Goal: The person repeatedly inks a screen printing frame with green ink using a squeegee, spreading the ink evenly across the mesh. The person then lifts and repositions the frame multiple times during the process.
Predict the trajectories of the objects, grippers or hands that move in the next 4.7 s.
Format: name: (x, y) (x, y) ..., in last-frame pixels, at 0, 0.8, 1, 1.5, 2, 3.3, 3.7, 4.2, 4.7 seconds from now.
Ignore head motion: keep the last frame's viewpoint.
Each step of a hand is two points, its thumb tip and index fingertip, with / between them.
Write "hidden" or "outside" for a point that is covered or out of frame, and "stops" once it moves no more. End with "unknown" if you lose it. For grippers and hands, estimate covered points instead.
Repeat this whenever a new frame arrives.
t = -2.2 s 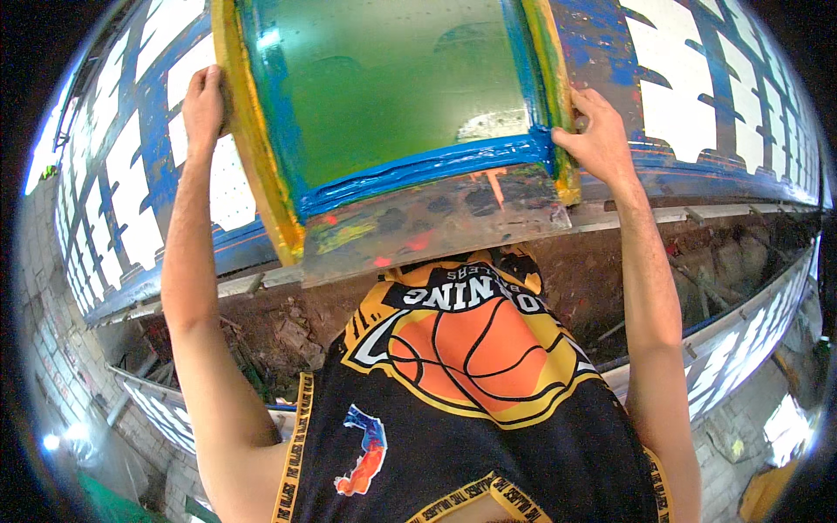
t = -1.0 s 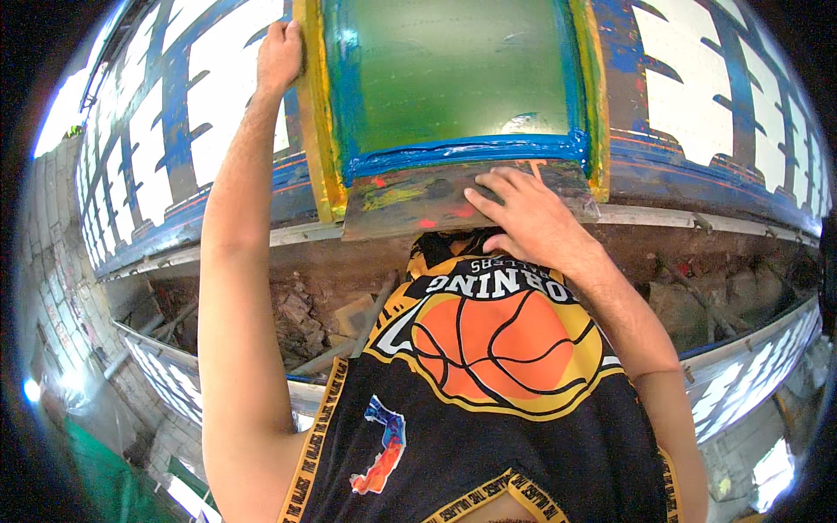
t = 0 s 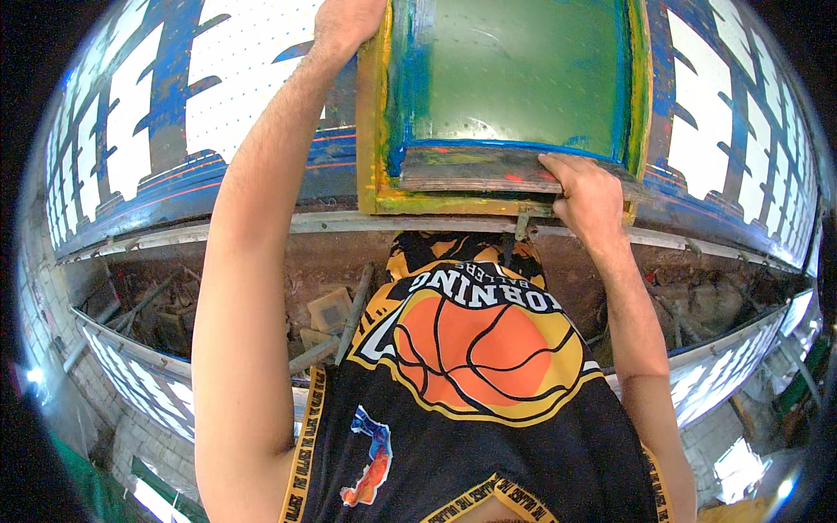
yellow screen printing frame with green mesh: (510, 65) (504, 39) (499, 38) (498, 44) (505, 56) (489, 46) (524, 40) (536, 37) (673, 94)
paint-stained wooden squeegee: (517, 171) outside outside outside (518, 75) (544, 205) stops
right hand: (566, 191)/(545, 156) outside outside outside (559, 82)/(542, 73) (630, 169)/(643, 149) (612, 163)/(620, 146) (634, 173)/(646, 144) (711, 190)/(715, 171)

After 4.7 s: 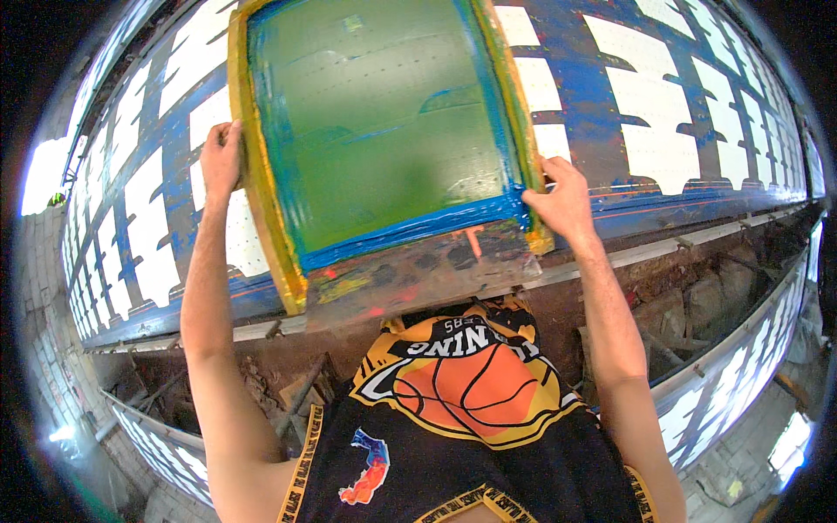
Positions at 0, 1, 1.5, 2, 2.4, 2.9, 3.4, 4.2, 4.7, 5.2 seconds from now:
yellow screen printing frame with green mesh: (379, 124) (464, 131) (463, 133) (463, 138) (465, 136) (460, 123) (460, 120) (466, 131) (464, 138) (456, 116)
paint-stained wooden squeegee: (418, 272) (492, 268) (494, 248) (500, 239) (498, 220) (454, 43) outside (486, 182) (500, 224) (483, 251)
left hand: (235, 123)/(228, 126) (324, 99)/(311, 107) (329, 95)/(319, 102) (334, 92)/(320, 101) (334, 90)/(323, 102) (319, 100)/(319, 114) (315, 104)/(312, 118) (324, 91)/(315, 105) (333, 91)/(319, 104) (323, 98)/(311, 106)
right hand: (528, 192)/(530, 162) (553, 252)/(554, 213) (535, 255)/(509, 235) (538, 249)/(514, 228) (532, 231)/(506, 206) (476, 44)/(473, 35) outside (519, 186)/(498, 177) (536, 243)/(511, 223) (538, 281)/(527, 247)

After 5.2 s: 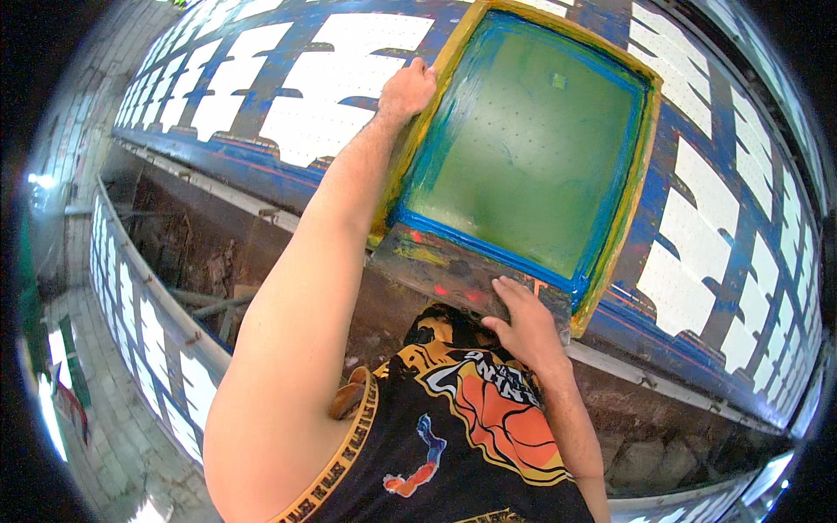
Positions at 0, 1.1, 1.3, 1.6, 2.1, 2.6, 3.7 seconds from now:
yellow screen printing frame with green mesh: (523, 150) (592, 174) (654, 213) (687, 251) (685, 261) (671, 257) (674, 266)
paint-stained wooden squeegee: (473, 275) (612, 348) (612, 348) (612, 348) (612, 348) (622, 351) (643, 338)
left hand: (432, 69)/(421, 71) (457, 55)/(443, 56) (555, 87)/(532, 82) (622, 146)/(598, 135) (632, 159)/(607, 146) (640, 165)/(615, 155) (649, 169)/(633, 161)
right hand: (499, 316)/(507, 282) (642, 302)/(658, 285) (680, 324)/(692, 309) (696, 345)/(708, 329) (695, 347)/(710, 331) (654, 386)/(658, 363) (678, 363)/(673, 340)

